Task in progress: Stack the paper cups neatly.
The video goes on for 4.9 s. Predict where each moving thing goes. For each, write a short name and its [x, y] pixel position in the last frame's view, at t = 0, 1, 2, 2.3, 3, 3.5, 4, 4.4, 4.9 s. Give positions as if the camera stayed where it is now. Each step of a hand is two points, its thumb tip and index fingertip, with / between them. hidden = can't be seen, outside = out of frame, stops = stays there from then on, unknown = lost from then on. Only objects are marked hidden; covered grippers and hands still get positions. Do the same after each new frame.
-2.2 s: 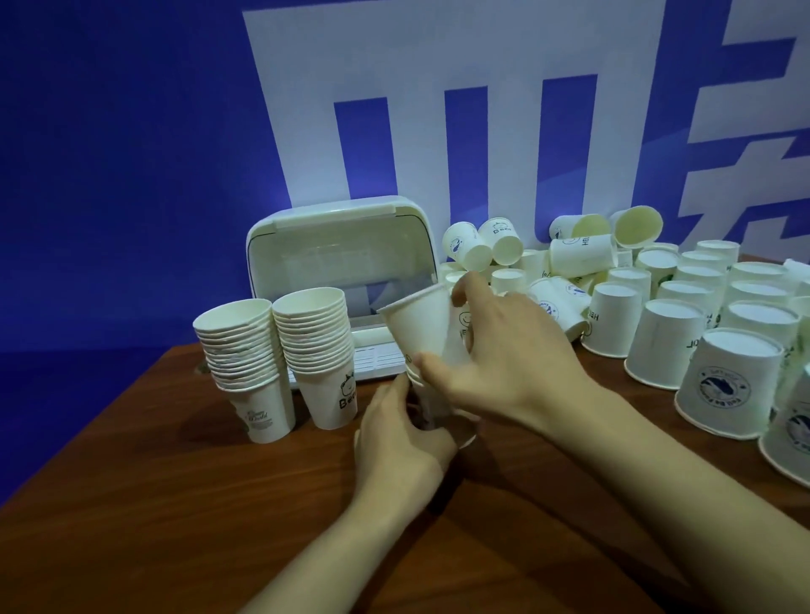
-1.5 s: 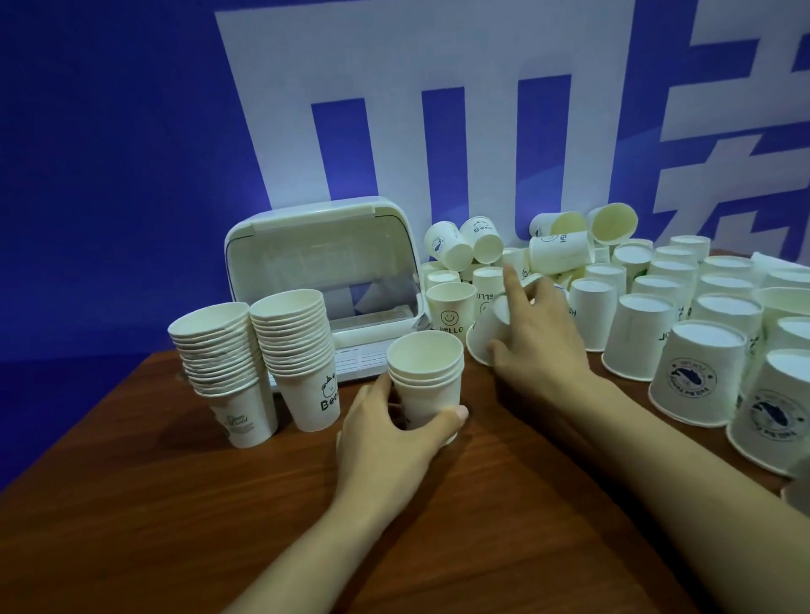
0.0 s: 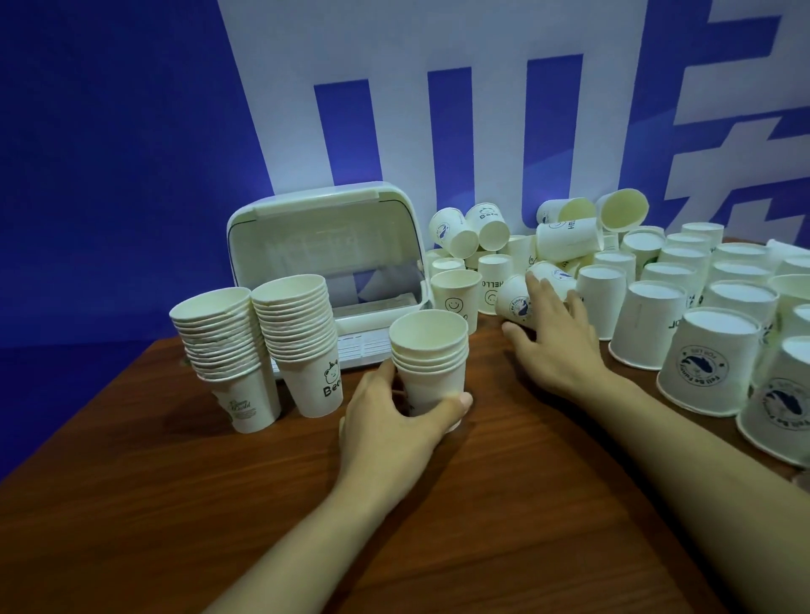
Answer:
paper cup with round logo: [519, 301] [419, 281] [431, 330] [431, 330] hidden hidden hidden hidden hidden
HELLO smiley paper cup: [456, 299] hidden [464, 296] [481, 274] [435, 284] [430, 321] [428, 320] [428, 319] hidden
HELLO smiley paper cup: [495, 281] [495, 281] [495, 281] [495, 281] [495, 281] [488, 279] [489, 282] [491, 270] [451, 263]
right hand: [506, 323]/[531, 275] [414, 274]/[447, 256] [473, 325]/[476, 306] [468, 287]/[488, 273] [424, 293]/[435, 210] [479, 294]/[496, 263] [476, 297]/[507, 248] [491, 293]/[514, 238] [441, 311]/[500, 231]

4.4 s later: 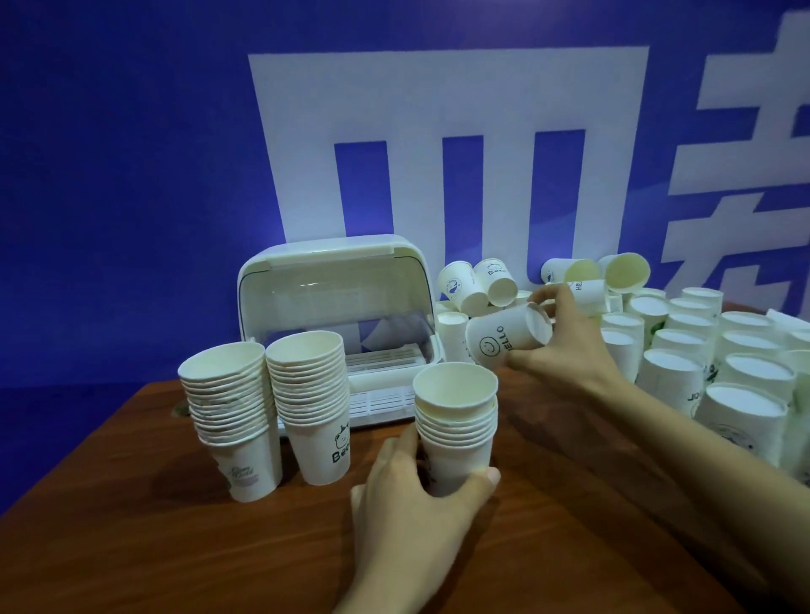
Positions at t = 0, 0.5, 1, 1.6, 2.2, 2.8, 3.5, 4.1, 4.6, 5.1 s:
HELLO smiley paper cup: [508, 332] [480, 335] [445, 355] [436, 360] [455, 377] [457, 384] [457, 385] hidden hidden hidden
paper cup with percent sign: [453, 335] [453, 335] [453, 335] [453, 335] [453, 335] [462, 339] [496, 371] [454, 349] [456, 373] [455, 374]
paper cup with blue whale logo: [463, 287] [463, 287] [463, 287] [463, 287] [463, 287] [463, 287] [463, 287] [463, 287] [463, 287] [466, 317]
right hand: [507, 355]/[530, 301] [469, 383]/[529, 302] [447, 378]/[480, 287] [488, 361]/[503, 312] [490, 332]/[496, 316] [466, 357]/[480, 342] [463, 362]/[509, 311] [461, 382]/[500, 286] [494, 326]/[510, 304] [451, 311]/[495, 282]

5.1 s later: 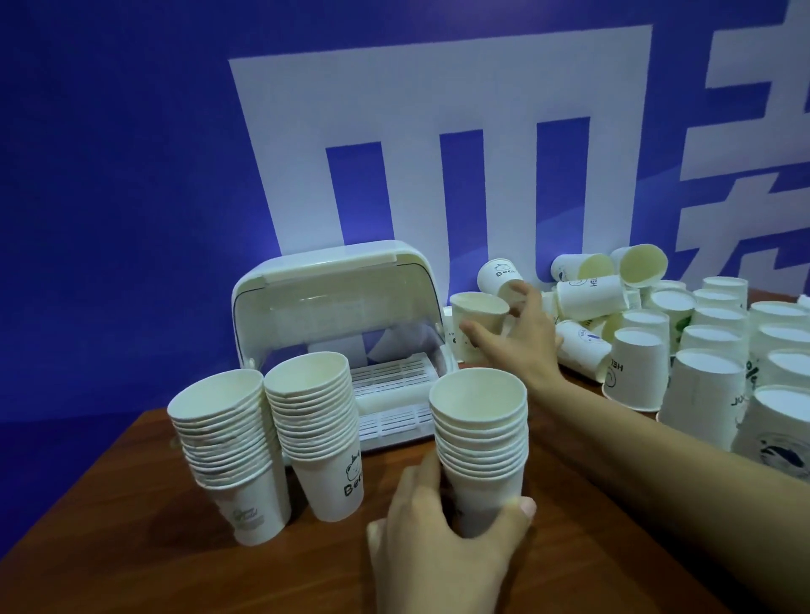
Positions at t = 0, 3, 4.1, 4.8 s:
paper cup with percent sign: [448, 329] [505, 296] hidden [480, 391]
paper cup with bear print: [502, 281] hidden [498, 279] [472, 257]
left hand: [542, 491]/[474, 455] [546, 493]/[455, 417] unknown
right hand: [462, 320]/[506, 285] [505, 337]/[533, 301] [491, 292]/[510, 282] [466, 277]/[504, 217]

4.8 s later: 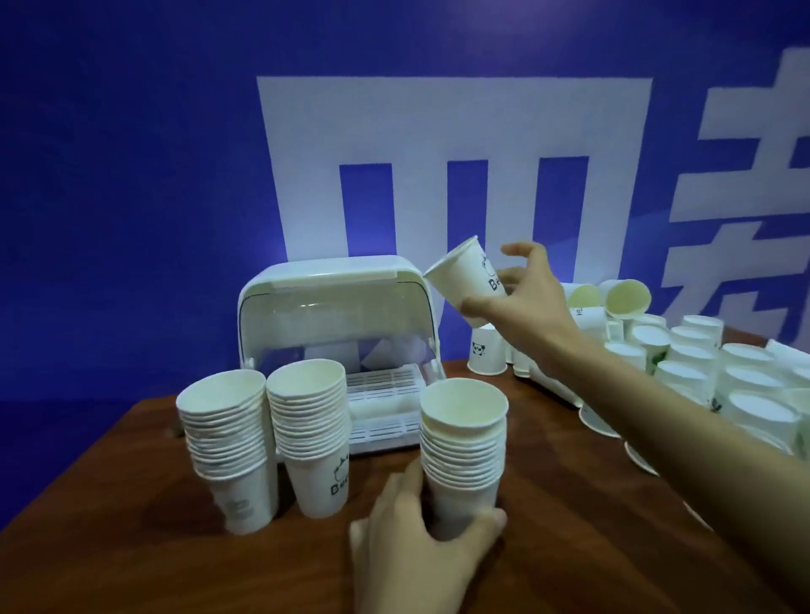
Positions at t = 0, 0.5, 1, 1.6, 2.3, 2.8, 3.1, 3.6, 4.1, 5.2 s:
paper cup with bear print: [467, 281] [458, 377] [463, 407] [461, 405] hidden hidden hidden hidden hidden hidden
paper cup with bear print and lettering: [692, 436] [692, 436] [692, 436] [667, 433] [527, 350] [495, 384] [499, 414] [475, 408] [476, 407] hidden
white paper cup with HELLO print: hidden [635, 414] [635, 414] [635, 414] [635, 414] [635, 414] [635, 414] [612, 430] [596, 442] [517, 355]
left hand: [523, 571]/[471, 470] [508, 518]/[467, 464] [515, 512]/[461, 459] [513, 511]/[460, 463] [524, 508]/[456, 447] [513, 513]/[466, 459] [510, 512]/[460, 458] [513, 514]/[463, 466] [519, 511]/[464, 463] [526, 517]/[476, 470]
right hand: [459, 302]/[499, 248] [457, 419]/[480, 340] [479, 404]/[499, 353] [623, 419]/[666, 344] [514, 377]/[577, 311] [480, 413]/[495, 352] [498, 380]/[513, 330] [557, 358]/[563, 316] [555, 426]/[604, 373] [501, 361]/[560, 292]

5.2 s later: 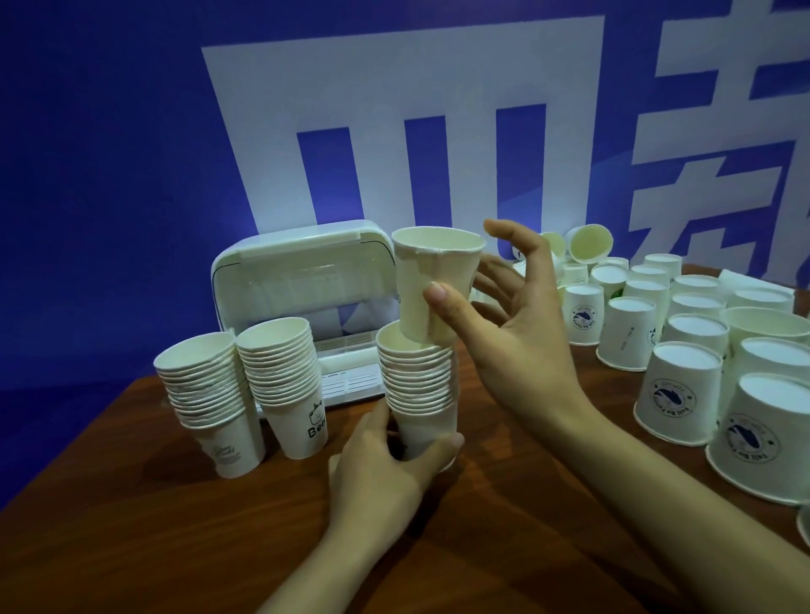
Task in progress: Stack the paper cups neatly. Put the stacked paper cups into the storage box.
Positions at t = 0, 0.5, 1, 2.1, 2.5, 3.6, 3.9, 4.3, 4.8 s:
stack of paper cups with green print: [213, 405] [213, 405] [213, 405] [203, 376] [219, 303] [267, 322] [266, 322] [262, 323] [254, 315]
stack of white paper cups: [420, 392] [419, 384] [414, 385] [353, 271] [333, 308] [328, 309] [316, 309] [306, 308] [305, 304]
white paper cup with HELLO print: [435, 281] [411, 329] [406, 337] hidden hidden hidden hidden hidden hidden
left hand: [469, 429]/[430, 399] [458, 428]/[428, 397] [457, 429]/[419, 391] [239, 407]/[196, 347] [258, 329]/[209, 281] [279, 337]/[242, 334] [266, 342]/[209, 326] [272, 337]/[208, 322] [253, 333]/[227, 327]
right hand: [428, 291]/[483, 226] [411, 321]/[454, 264] [417, 345]/[436, 290] [346, 322]/[374, 261] [339, 352]/[354, 304] [321, 333]/[346, 298] [308, 349]/[334, 316] [300, 344]/[322, 316] [306, 345]/[326, 337]

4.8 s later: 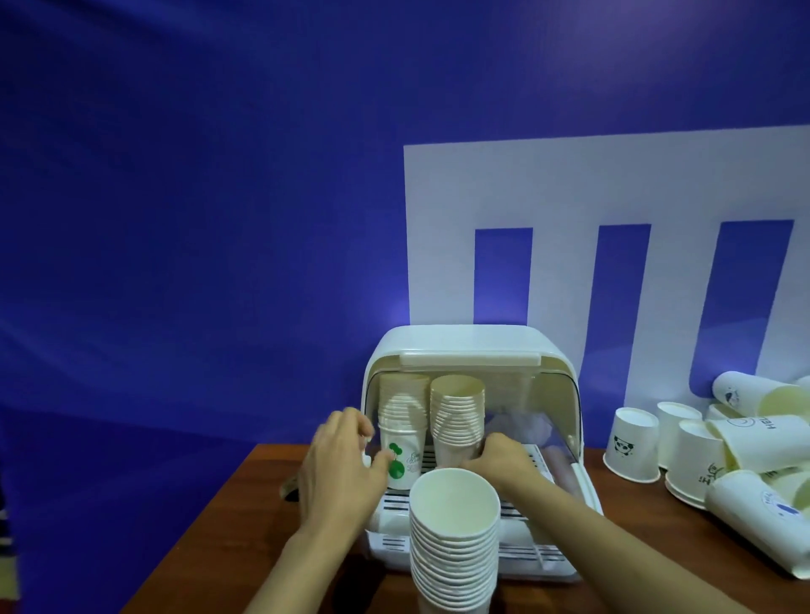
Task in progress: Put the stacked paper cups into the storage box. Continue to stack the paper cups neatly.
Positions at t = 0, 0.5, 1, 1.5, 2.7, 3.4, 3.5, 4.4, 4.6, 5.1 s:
stack of paper cups with green print: [402, 430] [402, 419] [400, 415] [405, 418] stops
stack of paper cups with bear print: [454, 547] [454, 547] [454, 547] [454, 547] [511, 443] [517, 429] stops
tall paper cup with blue print: [762, 522] [762, 522] [762, 522] [762, 522] [762, 522] [762, 522] [762, 522] [762, 522] [762, 522] [757, 504]
left hand: [397, 451]/[374, 440] [404, 452]/[404, 447] [404, 448]/[397, 441] [415, 442]/[389, 433] [398, 427]/[389, 391] [439, 468]/[394, 435] [438, 468]/[394, 440] [482, 447]/[480, 463] [650, 511]/[639, 519] [800, 485]/[733, 527]
right hand: [446, 469]/[470, 465] [440, 460]/[461, 460] [433, 458]/[460, 460] [436, 458]/[466, 462] [483, 463]/[518, 449] [506, 451]/[526, 442] [504, 457]/[529, 441] [568, 448]/[578, 475] [684, 495]/[669, 515] outside/[804, 556]

